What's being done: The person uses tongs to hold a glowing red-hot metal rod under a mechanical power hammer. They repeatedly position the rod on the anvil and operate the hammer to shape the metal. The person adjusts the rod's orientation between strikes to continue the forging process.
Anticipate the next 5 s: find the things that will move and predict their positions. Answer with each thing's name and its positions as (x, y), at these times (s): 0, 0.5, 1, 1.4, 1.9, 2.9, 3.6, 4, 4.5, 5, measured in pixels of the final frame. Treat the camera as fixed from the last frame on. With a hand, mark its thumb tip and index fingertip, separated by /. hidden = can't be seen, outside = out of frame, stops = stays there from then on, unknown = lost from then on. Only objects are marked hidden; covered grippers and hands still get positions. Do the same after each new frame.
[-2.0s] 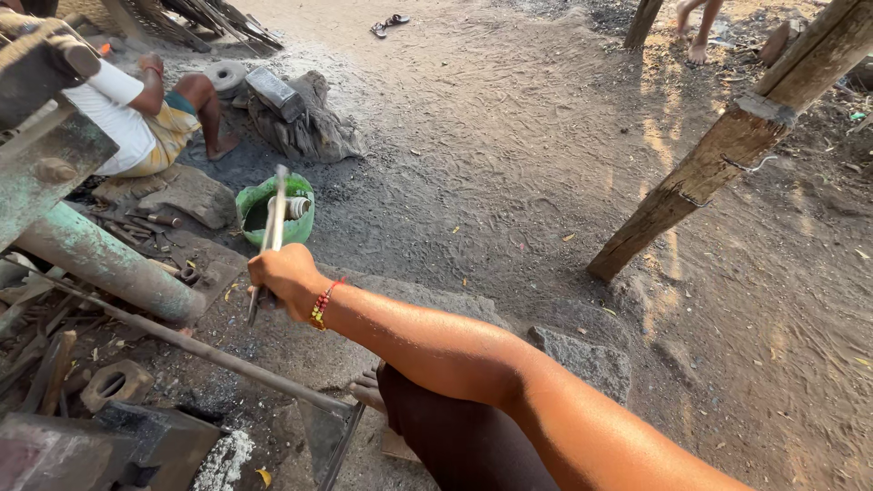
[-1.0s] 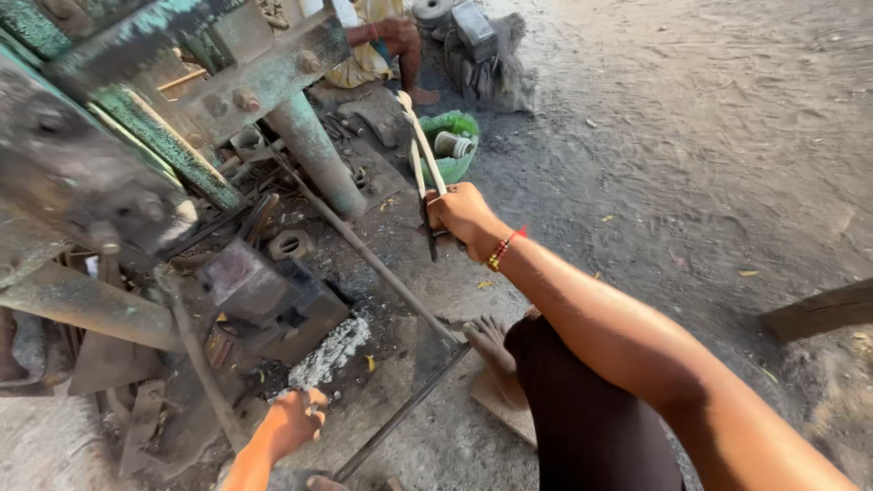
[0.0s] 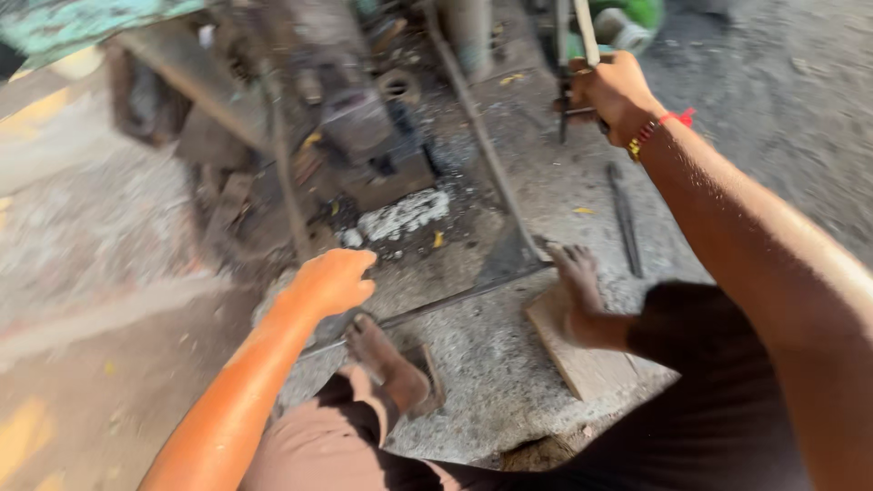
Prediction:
long metal tongs: (576, 34) (556, 93) (563, 94) (558, 90) (559, 88) (422, 157) (441, 153) (440, 158) (419, 183) (414, 170)
red-hot flat metal rod: hidden (575, 37) (544, 89) (541, 82) (540, 90) (328, 98) (356, 98) (332, 75) (327, 76) (323, 74)
left hand: (367, 285)/(373, 261) (403, 324)/(402, 295) (412, 337)/(413, 310) (413, 335)/(414, 310) (408, 335)/(408, 308) (425, 312)/(416, 290) (424, 304)/(420, 277) (425, 300)/(422, 269) (429, 297)/(424, 266) (429, 299)/(422, 274)
right hand: (574, 87)/(563, 77) (549, 147)/(547, 127) (561, 135)/(559, 112) (565, 129)/(554, 108) (562, 112)/(559, 104) (464, 200)/(440, 172) (489, 197)/(463, 169) (490, 221)/(464, 181) (452, 242)/(431, 199) (438, 224)/(426, 183)

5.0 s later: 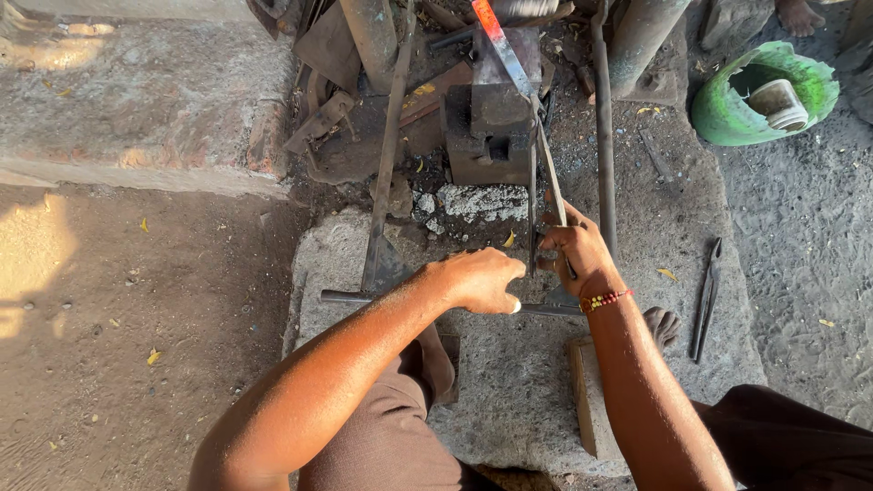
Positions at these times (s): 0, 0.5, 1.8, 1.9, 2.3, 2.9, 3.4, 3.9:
long metal tongs: (544, 177) (553, 163) (526, 225) (520, 222) (508, 226) (507, 227) (522, 229) (523, 231)
red-hot flat metal rod: (502, 48) (498, 47) (515, 104) (512, 100) (507, 106) (504, 100) (520, 105) (519, 108)
left hand: (511, 309)/(509, 281) (508, 314)/(507, 285) (558, 255)/(550, 270) (553, 251)/(545, 265) (543, 257)/(531, 265) (539, 256)/(525, 267) (549, 256)/(539, 269) (551, 261)/(543, 271)
right hand: (546, 240)/(546, 194) (546, 222)/(540, 190) (508, 307)/(540, 284) (501, 312)/(533, 286) (502, 318)/(503, 292) (493, 318)/(499, 309) (499, 313)/(506, 297) (500, 315)/(511, 298)

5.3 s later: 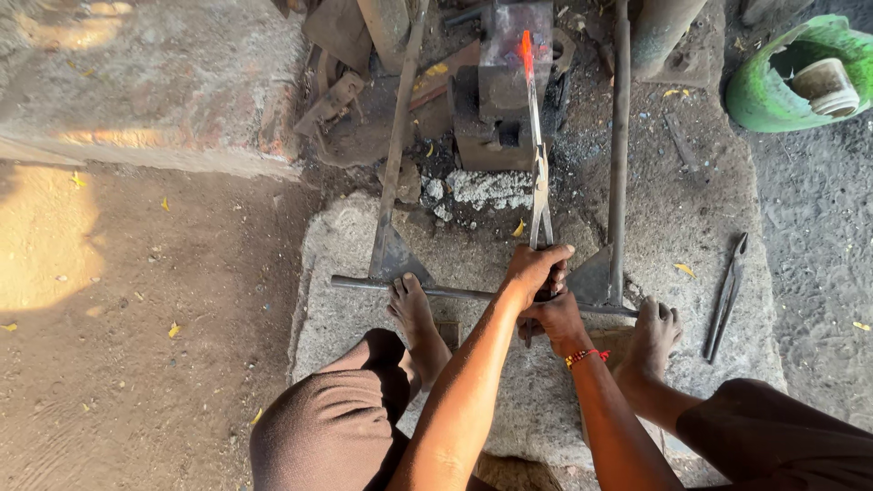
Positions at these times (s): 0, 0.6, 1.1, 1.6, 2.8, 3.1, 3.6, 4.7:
long metal tongs: (542, 218) (541, 217) (558, 216) (554, 205) (544, 221) (546, 217) (542, 217) (550, 200)
red-hot flat metal rod: (531, 89) (533, 86) (552, 95) (548, 84) (534, 87) (538, 85) (532, 86) (545, 80)
left hand: (571, 250)/(563, 262) (571, 248)/(564, 259) (552, 248)/(541, 255) (549, 242)/(539, 249) (575, 251)/(566, 262) (575, 249)/(567, 260) (571, 248)/(566, 256) (550, 234)/(536, 243)
right hand: (515, 308)/(525, 295) (519, 307)/(531, 289) (516, 298)/(501, 294) (514, 288)/(499, 282) (522, 308)/(532, 296) (521, 308)/(530, 295) (518, 306)/(528, 293) (509, 279)/(497, 275)

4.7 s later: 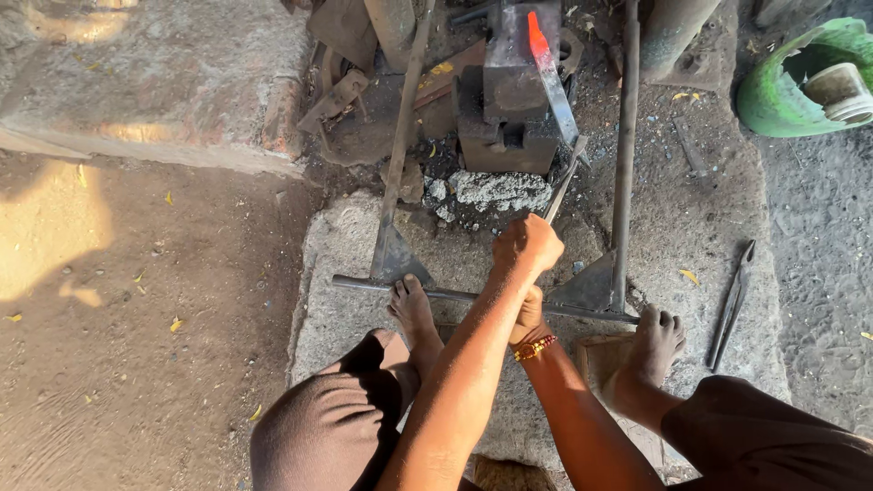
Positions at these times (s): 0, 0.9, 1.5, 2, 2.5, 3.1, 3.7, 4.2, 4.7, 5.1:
long metal tongs: (555, 205) (559, 216) (556, 229) (559, 222) (556, 222) (553, 224) (560, 202) (562, 206) (569, 222) (578, 229)
red-hot flat metal rod: (552, 82) (554, 87) (537, 96) (552, 91) (548, 90) (544, 93) (556, 77) (558, 81) (563, 99) (568, 109)
left hand: (555, 239)/(541, 248) (562, 257)/(544, 261) (591, 256)/(579, 271) (582, 257)/(576, 267) (582, 256)/(576, 264) (581, 257)/(577, 267) (554, 244)/(544, 251) (559, 247)/(548, 254) (568, 260)/(556, 268) (581, 265)/(567, 275)
right hand: (512, 284)/(499, 279) (513, 296)/(501, 290) (536, 318)/(542, 297) (522, 313)/(531, 297) (525, 313)/(535, 299) (525, 314)/(533, 302) (520, 283)/(501, 271) (525, 285)/(504, 269) (525, 303)/(509, 290) (531, 312)/(516, 303)

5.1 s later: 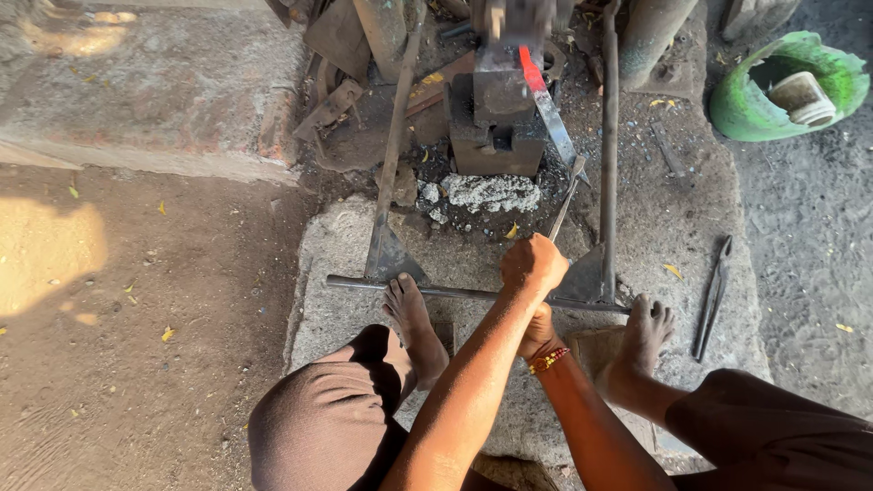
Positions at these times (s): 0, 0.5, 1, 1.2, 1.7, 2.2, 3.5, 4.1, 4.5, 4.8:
long metal tongs: (559, 221) (542, 216) (540, 214) (541, 209) (537, 208) (538, 210) (555, 202) (562, 216) (567, 220) (549, 221)
red-hot flat metal rod: (547, 108) (528, 92) (526, 89) (530, 85) (527, 84) (528, 89) (538, 83) (550, 101) (549, 103) (532, 99)
left hand: (563, 257)/(551, 267) (570, 252)/(564, 262) (565, 246)/(560, 255) (564, 244)/(560, 254) (564, 241)/(560, 250) (564, 245)/(560, 253) (555, 240)/(544, 247) (563, 253)/(550, 261) (570, 256)/(556, 266) (583, 249)/(570, 266)
right hand: (516, 301)/(502, 293) (520, 308)/(527, 293) (515, 304)/(523, 288) (514, 300)/(524, 284) (514, 299)/(525, 285) (514, 302)/(524, 288) (517, 282)/(504, 276) (520, 295)/(506, 291) (524, 304)/(510, 298) (528, 312)/(536, 291)

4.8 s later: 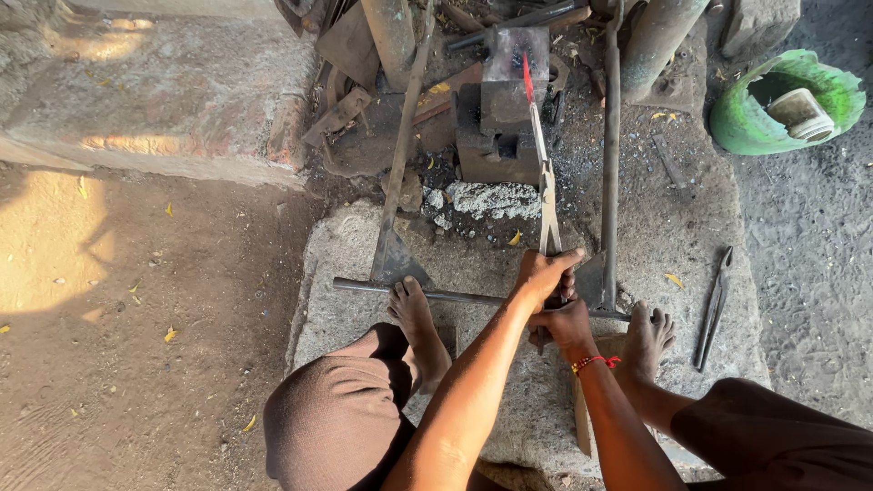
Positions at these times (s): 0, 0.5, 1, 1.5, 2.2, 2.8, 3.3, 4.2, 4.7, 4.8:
long metal tongs: (550, 226) (547, 223) (543, 220) (540, 223) (559, 223) (563, 207) (561, 202) (569, 232) (546, 230) (544, 231)
red-hot flat metal rod: (533, 109) (538, 109) (535, 99) (534, 100) (541, 106) (550, 102) (544, 91) (555, 120) (531, 110) (530, 110)
left hand: (583, 254)/(570, 270) (570, 255)/(564, 266) (567, 253)/(562, 264) (568, 255)/(561, 264) (578, 251)/(569, 265) (559, 240)/(552, 247) (558, 232)/(551, 237) (572, 259)/(560, 270) (573, 260)/(566, 272) (573, 260)/(568, 270)
right hand: (529, 316)/(537, 295) (520, 311)/(526, 299) (517, 311)/(530, 297) (518, 312)/(529, 299) (527, 313)/(527, 299) (525, 296)/(517, 292) (524, 290)/(518, 287) (529, 319)/(520, 320) (522, 318)/(534, 302) (521, 319)/(531, 304)

